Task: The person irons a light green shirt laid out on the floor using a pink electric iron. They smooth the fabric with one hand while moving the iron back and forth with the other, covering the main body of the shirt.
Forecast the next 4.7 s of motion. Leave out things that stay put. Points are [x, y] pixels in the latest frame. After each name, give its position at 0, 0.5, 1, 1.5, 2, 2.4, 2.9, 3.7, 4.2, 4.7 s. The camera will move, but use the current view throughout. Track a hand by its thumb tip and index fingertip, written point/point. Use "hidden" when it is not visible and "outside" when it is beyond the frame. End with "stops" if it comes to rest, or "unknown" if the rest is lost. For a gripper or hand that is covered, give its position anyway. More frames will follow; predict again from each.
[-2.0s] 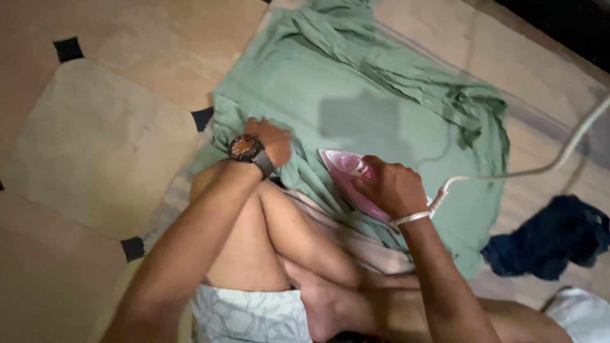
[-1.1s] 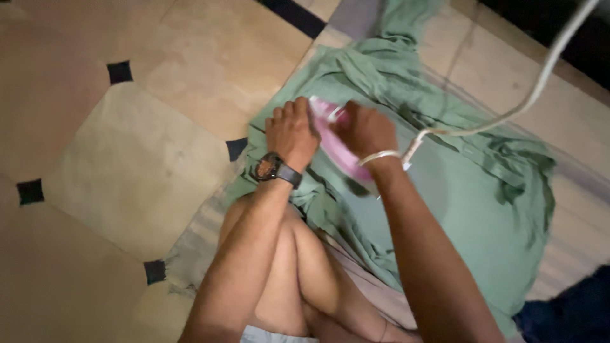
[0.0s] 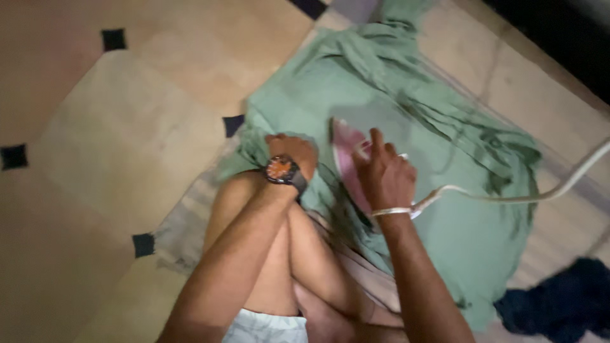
pink and white electric iron: [364, 167] [340, 117] [343, 166] [373, 221] [353, 127] [345, 99] [350, 165] [382, 226] [332, 139] [331, 121]
left hand: [303, 152]/[302, 153] [308, 113]/[301, 89] [301, 123]/[297, 92] [312, 157]/[313, 148] [343, 130]/[349, 89] [336, 111]/[333, 68] [325, 143]/[334, 109] [320, 173]/[321, 158] [305, 148]/[306, 145] [297, 117]/[298, 105]
right hand: [356, 152]/[373, 139] [331, 89]/[348, 81] [320, 150]/[337, 139] [360, 207]/[380, 198] [354, 94]/[366, 90] [343, 67]/[364, 66] [335, 151]/[340, 136] [350, 213]/[367, 200] [326, 108]/[334, 102] [329, 86]/[340, 82]

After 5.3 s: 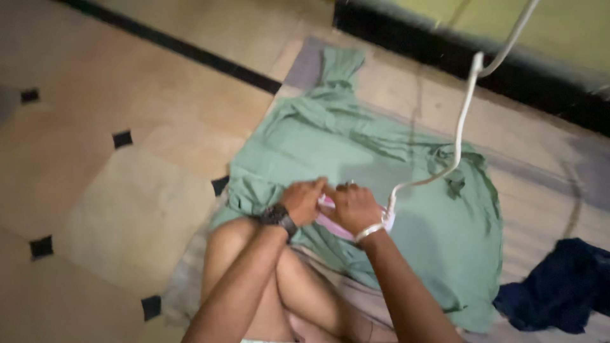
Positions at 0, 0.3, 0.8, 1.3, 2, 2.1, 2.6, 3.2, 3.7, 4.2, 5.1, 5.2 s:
pink and white electric iron: [349, 214] [388, 246] [403, 235] [337, 183] [325, 180] [344, 190] [413, 249] [360, 229] [322, 155] [320, 150] [313, 193] [313, 182]
left hand: [318, 201]/[324, 181] [357, 240]/[365, 212] [369, 220]/[384, 202] [307, 179]/[316, 158] [293, 174]/[300, 153] [309, 184]/[318, 164] [377, 241]/[385, 226] [312, 207]/[317, 183] [302, 174]/[293, 146] [297, 170]/[288, 160] [292, 171]/[282, 150] [290, 164]/[284, 145]
right hand: [320, 207]/[325, 190] [365, 238]/[370, 220] [379, 218]/[391, 208] [308, 176]/[319, 161] [297, 171]/[309, 155] [315, 182]/[328, 166] [383, 235]/[403, 226] [331, 219]/[344, 199] [303, 141]/[312, 130] [304, 134]/[306, 128] [296, 178]/[296, 161] [297, 169]/[297, 152]

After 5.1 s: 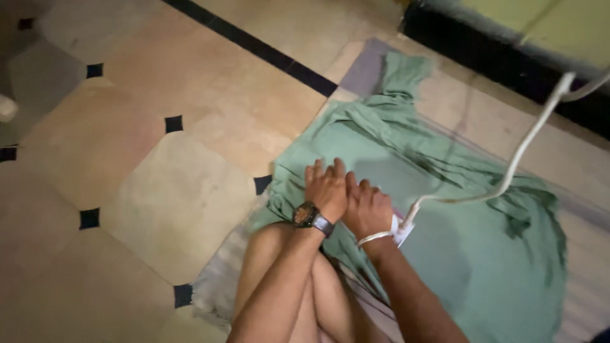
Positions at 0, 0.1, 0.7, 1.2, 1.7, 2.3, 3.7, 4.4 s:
pink and white electric iron: [362, 210] [363, 199] [395, 170] [502, 256] [477, 227] [389, 158] [428, 306] [381, 217]
left hand: [342, 182]/[335, 159] [341, 175]/[338, 154] [372, 195]/[372, 154] [373, 228]/[377, 198] [388, 243]/[394, 214] [389, 239]/[384, 221] [362, 252]/[350, 229] [351, 210]/[340, 189]
right hand: [348, 192]/[351, 175] [349, 182]/[352, 165] [379, 144]/[392, 145] [491, 229]/[508, 232] [460, 205]/[480, 207] [366, 144]/[384, 139] [400, 288]/[426, 283] [360, 196]/[383, 199]

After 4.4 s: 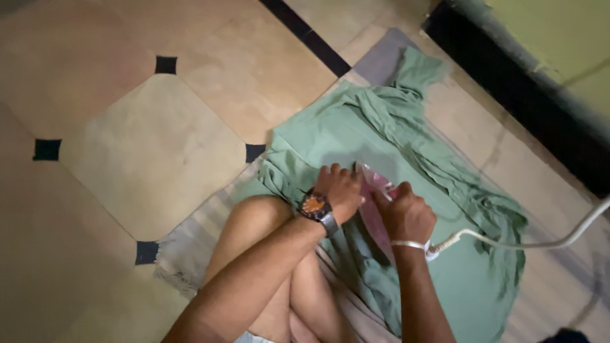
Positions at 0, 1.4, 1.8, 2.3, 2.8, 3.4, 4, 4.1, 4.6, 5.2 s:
pink and white electric iron: [391, 215] [399, 266] [415, 302] [422, 283] [424, 197] [415, 153] [436, 173] [450, 189] [517, 275] [416, 183]
left hand: [361, 202]/[355, 178] [379, 250]/[391, 225] [393, 284]/[419, 260] [414, 267]/[436, 244] [371, 174]/[375, 144] [359, 149]/[354, 115] [383, 169]/[396, 140] [386, 180]/[403, 156] [380, 192]/[392, 172] [383, 148]/[382, 132]
right hand: [375, 190]/[397, 197] [391, 234]/[390, 232] [414, 277]/[415, 271] [415, 259]/[424, 260] [416, 170]/[437, 179] [396, 134]/[413, 137] [415, 151]/[439, 156] [433, 165]/[455, 174] [506, 250]/[532, 258] [396, 165]/[418, 167]

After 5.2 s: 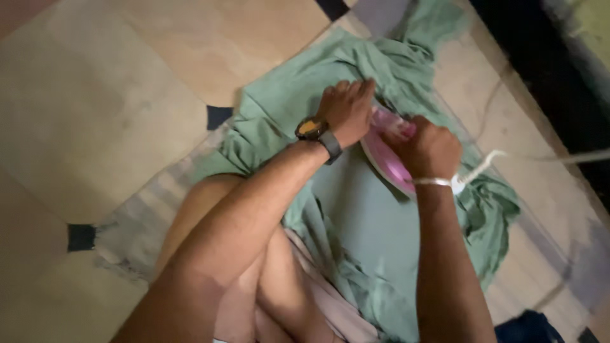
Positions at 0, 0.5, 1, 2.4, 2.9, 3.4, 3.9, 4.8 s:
pink and white electric iron: [405, 152] [345, 132] [405, 249] [438, 213] [362, 186] [384, 278] [421, 321] [416, 196]
left hand: [370, 109]/[369, 88] [355, 77]/[352, 80] [391, 206]/[389, 198] [456, 167]/[441, 171] [358, 131]/[347, 137] [368, 222]/[357, 220] [419, 268]/[406, 266] [325, 194]/[324, 191]
right hand: [383, 130]/[409, 133] [336, 111]/[347, 112] [378, 238]/[394, 242] [446, 177]/[451, 191] [349, 155]/[361, 159] [372, 266]/[383, 268] [415, 310]/[432, 318] [405, 162]/[435, 181]

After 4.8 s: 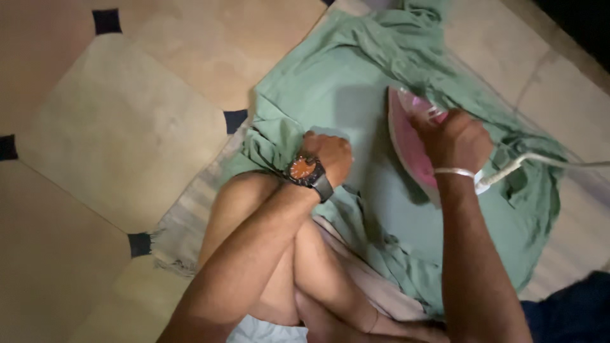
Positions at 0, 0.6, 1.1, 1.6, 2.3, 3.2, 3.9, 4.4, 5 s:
pink and white electric iron: [429, 145] [363, 147] [431, 225] [559, 310] [454, 196] [414, 150] [534, 333] [521, 339] [499, 325]
left hand: [340, 157]/[340, 156] [342, 124]/[354, 90] [397, 209]/[426, 186] [401, 248]/[420, 223] [398, 248]/[408, 235] [398, 229]/[390, 228] [406, 262]/[394, 253] [402, 268]/[391, 260] [401, 258]/[391, 249]
right hand: [413, 113]/[445, 127] [353, 126]/[357, 124] [403, 201]/[425, 200] [547, 274]/[578, 298] [440, 172]/[466, 181] [381, 129]/[413, 131] [510, 306]/[536, 313] [497, 319]/[513, 317] [485, 307]/[507, 295]

